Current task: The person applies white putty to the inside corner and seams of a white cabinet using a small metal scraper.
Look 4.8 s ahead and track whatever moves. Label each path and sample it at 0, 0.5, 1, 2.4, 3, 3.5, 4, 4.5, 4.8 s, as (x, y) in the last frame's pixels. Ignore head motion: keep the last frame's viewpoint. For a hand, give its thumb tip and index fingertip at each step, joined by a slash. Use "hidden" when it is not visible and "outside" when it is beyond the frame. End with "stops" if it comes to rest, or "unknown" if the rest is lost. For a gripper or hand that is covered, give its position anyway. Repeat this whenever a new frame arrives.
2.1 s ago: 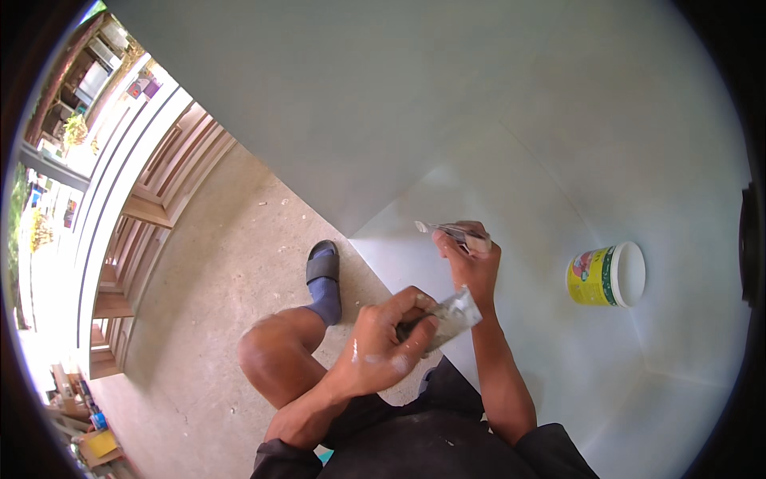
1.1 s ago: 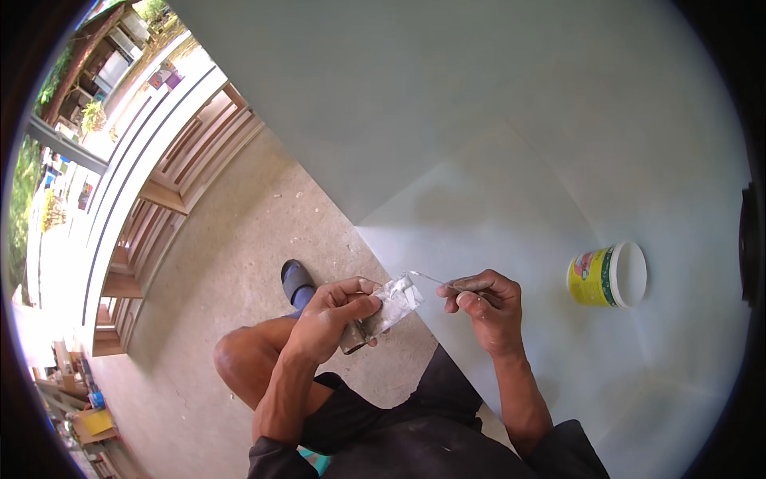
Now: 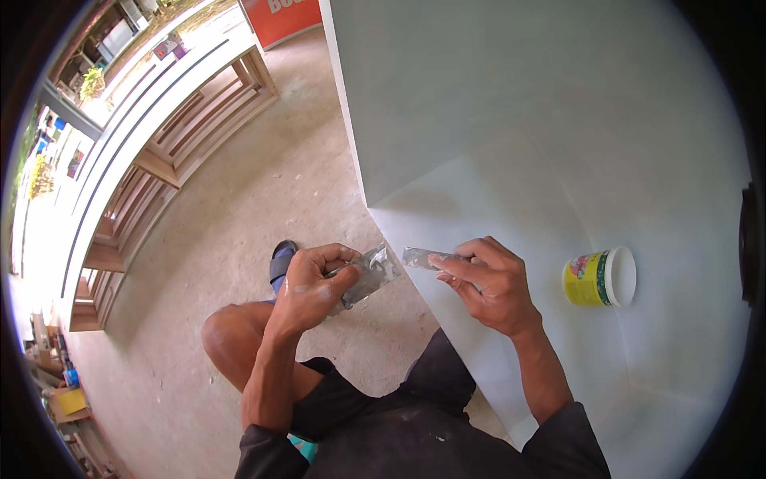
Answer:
wide metal putty knife: (369, 273) (342, 259) (332, 255) (317, 259) (316, 259) (321, 260) (315, 252) (316, 254) (316, 259)
small narrow metal scraper: (431, 260) (445, 242) (419, 214) (400, 218) (389, 213) (385, 216) (394, 215) (394, 207) (384, 214)
left hand: (356, 271)/(360, 266) (331, 257)/(337, 252) (318, 249)/(323, 246) (306, 252)/(311, 248) (301, 252)/(307, 248) (306, 253)/(311, 249) (301, 246)/(308, 243) stops
right hand: (445, 275)/(436, 258) (448, 252)/(446, 241) (411, 222)/(414, 213) (396, 227)/(399, 213) (390, 233)/(392, 211) (390, 238)/(384, 212) (401, 232)/(402, 216) (393, 221)/(396, 207) (375, 228)/(380, 215)

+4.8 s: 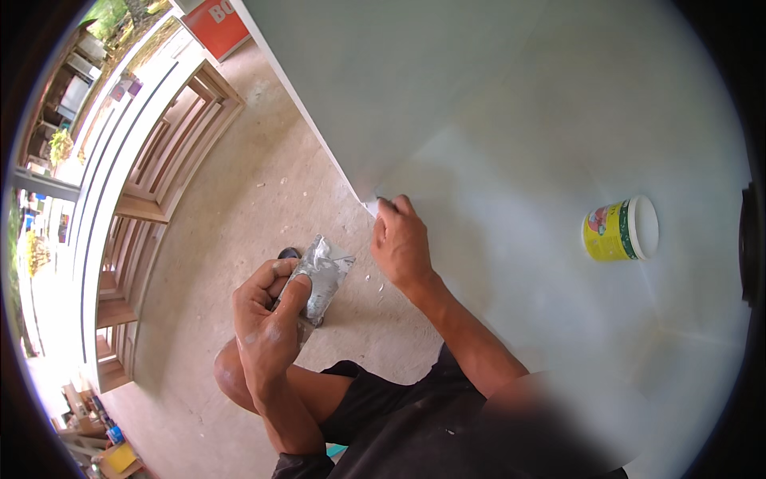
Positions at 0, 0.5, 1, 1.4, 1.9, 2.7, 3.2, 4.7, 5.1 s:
small narrow metal scraper: (383, 204) (404, 203) (373, 231) (356, 219) (382, 196) (376, 198) (364, 216) (393, 184) (378, 209)
right hand: (376, 222)/(379, 206) (400, 209)/(399, 195) (372, 229)/(374, 224) (362, 228)/(363, 222) (382, 205)/(383, 194) (371, 214)/(374, 204) (368, 229)/(368, 215) (392, 200)/(390, 190) (374, 224)/(374, 220)

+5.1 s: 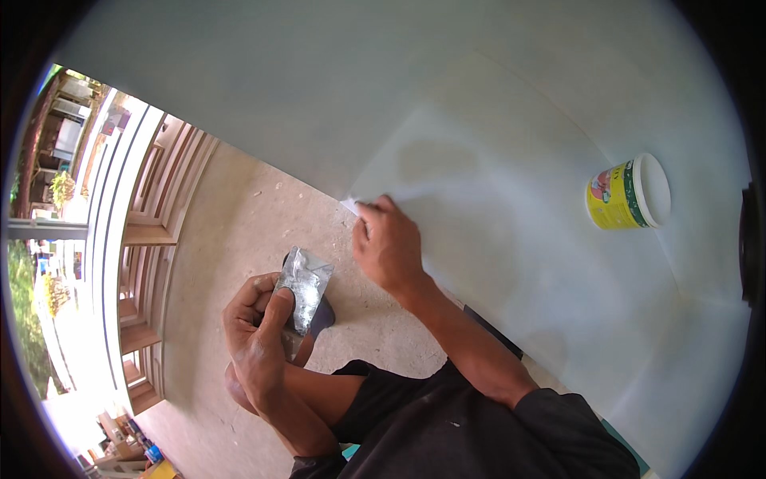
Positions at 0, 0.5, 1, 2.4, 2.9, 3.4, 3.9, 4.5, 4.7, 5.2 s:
wide metal putty knife: (303, 289) (299, 286) (293, 282) (272, 283) (286, 295) (384, 289) (442, 291) (417, 276) (424, 276) (399, 245)
small narrow metal scraper: (361, 205) (406, 176) (401, 161) (390, 204) (529, 226) (668, 262) (520, 276) (538, 246) (512, 288) (429, 272)
left hand: (283, 290)/(287, 280) (281, 288)/(285, 279) (277, 288)/(280, 280) (259, 289)/(265, 279) (271, 300)/(279, 289) (368, 274)/(380, 274) (432, 274)/(443, 269) (398, 266)/(409, 257) (405, 264)/(414, 257) (377, 239)/(392, 241)
right hand: (359, 221)/(360, 216) (409, 189)/(402, 175) (427, 175)/(412, 159) (393, 211)/(396, 203) (537, 243)/(522, 221) (660, 291)/(652, 252) (519, 295)/(505, 267) (546, 249)/(531, 247) (521, 274)/(513, 289) (434, 280)/(442, 288)

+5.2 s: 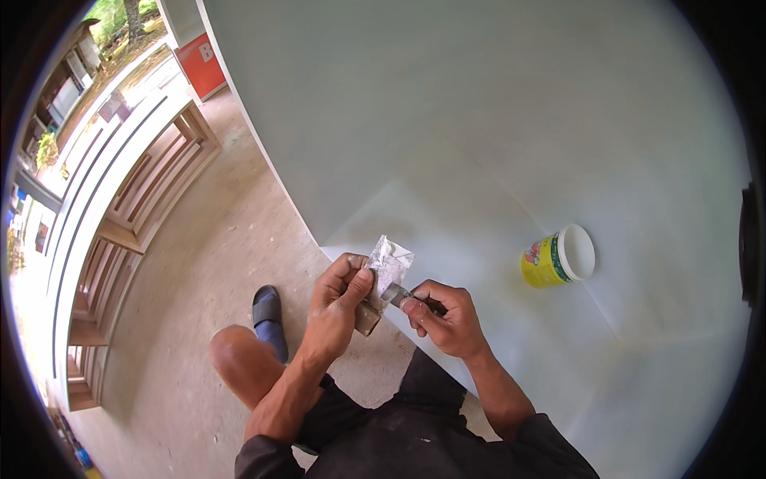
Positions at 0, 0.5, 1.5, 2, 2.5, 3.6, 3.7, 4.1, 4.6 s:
wide metal putty knife: (383, 274) (373, 270) (384, 274) (383, 280) (391, 292) (383, 304) (379, 303) (389, 309) (379, 304)
small narrow metal scraper: (401, 298) (395, 284) (450, 300) (420, 281) (424, 281) (415, 305) (441, 290) (431, 291) (431, 312)
left hand: (369, 267)/(377, 272) (359, 264)/(371, 265) (372, 272)/(371, 275) (370, 281)/(368, 283) (375, 293)/(377, 286) (369, 298)/(372, 296) (365, 297)/(367, 297) (375, 295)/(378, 302) (364, 295)/(368, 296)
right hand: (405, 303)/(409, 313) (406, 303)/(397, 275) (445, 310)/(442, 289) (433, 284)/(425, 302) (434, 281)/(437, 299) (428, 296)/(428, 300) (449, 288)/(439, 290) (443, 301)/(431, 284) (451, 317)/(442, 302)

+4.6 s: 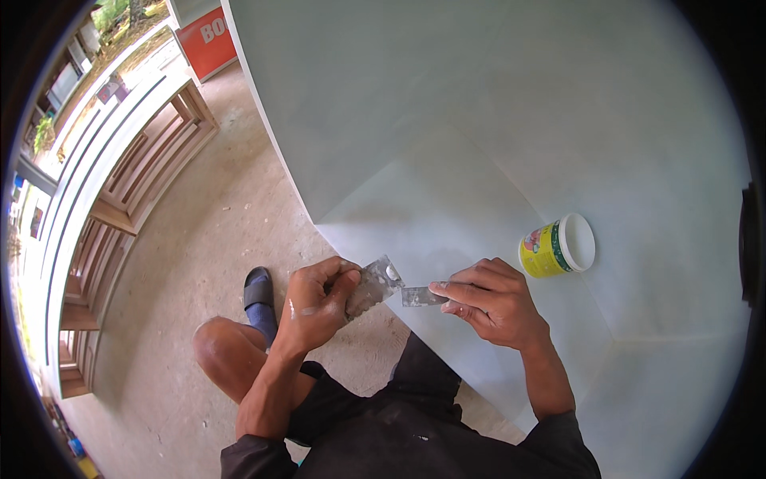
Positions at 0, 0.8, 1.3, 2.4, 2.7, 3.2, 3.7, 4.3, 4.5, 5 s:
wide metal putty knife: (371, 286) (376, 316) (361, 293) (356, 315) (356, 313) (357, 315) (359, 315) (365, 313) (359, 307) (363, 313)
small narrow metal scraper: (426, 296) (445, 309) (497, 206) (457, 127) (460, 133) (458, 127) (455, 129) (456, 129) (460, 132) (457, 127)
left hand: (355, 276)/(360, 277) (366, 296)/(366, 303) (342, 282)/(342, 289) (338, 305)/(340, 310) (336, 304)/(339, 308) (339, 306)/(343, 311) (341, 306)/(345, 310) (344, 306)/(347, 308) (338, 296)/(342, 298) (344, 298)/(344, 309)
right hand: (447, 302)/(437, 285) (453, 312)/(439, 305) (518, 214)/(504, 202) (472, 137)/(463, 129) stops

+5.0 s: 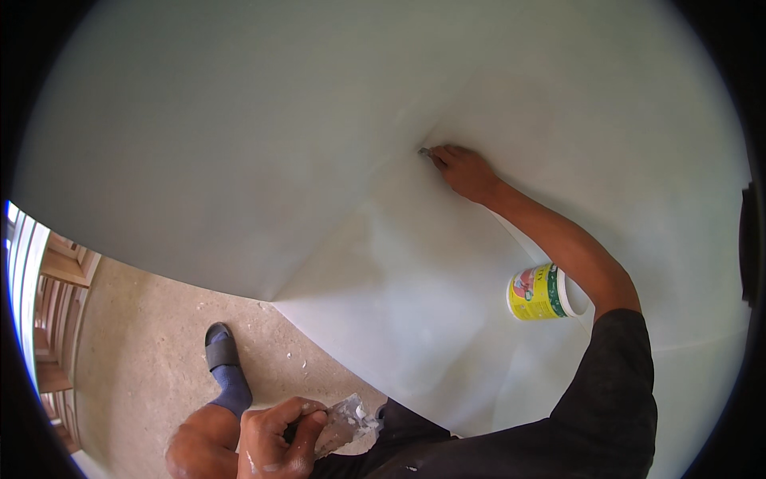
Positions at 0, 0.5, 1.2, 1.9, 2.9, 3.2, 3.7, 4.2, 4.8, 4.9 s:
wide metal putty knife: (342, 425) (341, 424) (337, 428) (339, 423) (337, 428) (336, 427) (332, 427) stops
small narrow metal scraper: (427, 153) (426, 154) (429, 154) (424, 153) (446, 158) (438, 169) (468, 178) (481, 208) (463, 188) (475, 199)
left hand: (318, 413)/(319, 420) (316, 418)/(321, 418) (314, 417)/(316, 420) (320, 413)/(319, 418) (316, 421)/(320, 424) (315, 420)/(318, 425) (316, 418)/(319, 422) (312, 429)/(315, 435) stops
right hand: (445, 167)/(439, 156) (443, 168)/(438, 159) (453, 171)/(438, 157) (439, 162)/(437, 156) (463, 162)/(463, 165) (455, 177)/(450, 176) (487, 186)/(473, 180) (501, 213)/(493, 209) (484, 193)/(473, 196) (497, 205)/(487, 209)

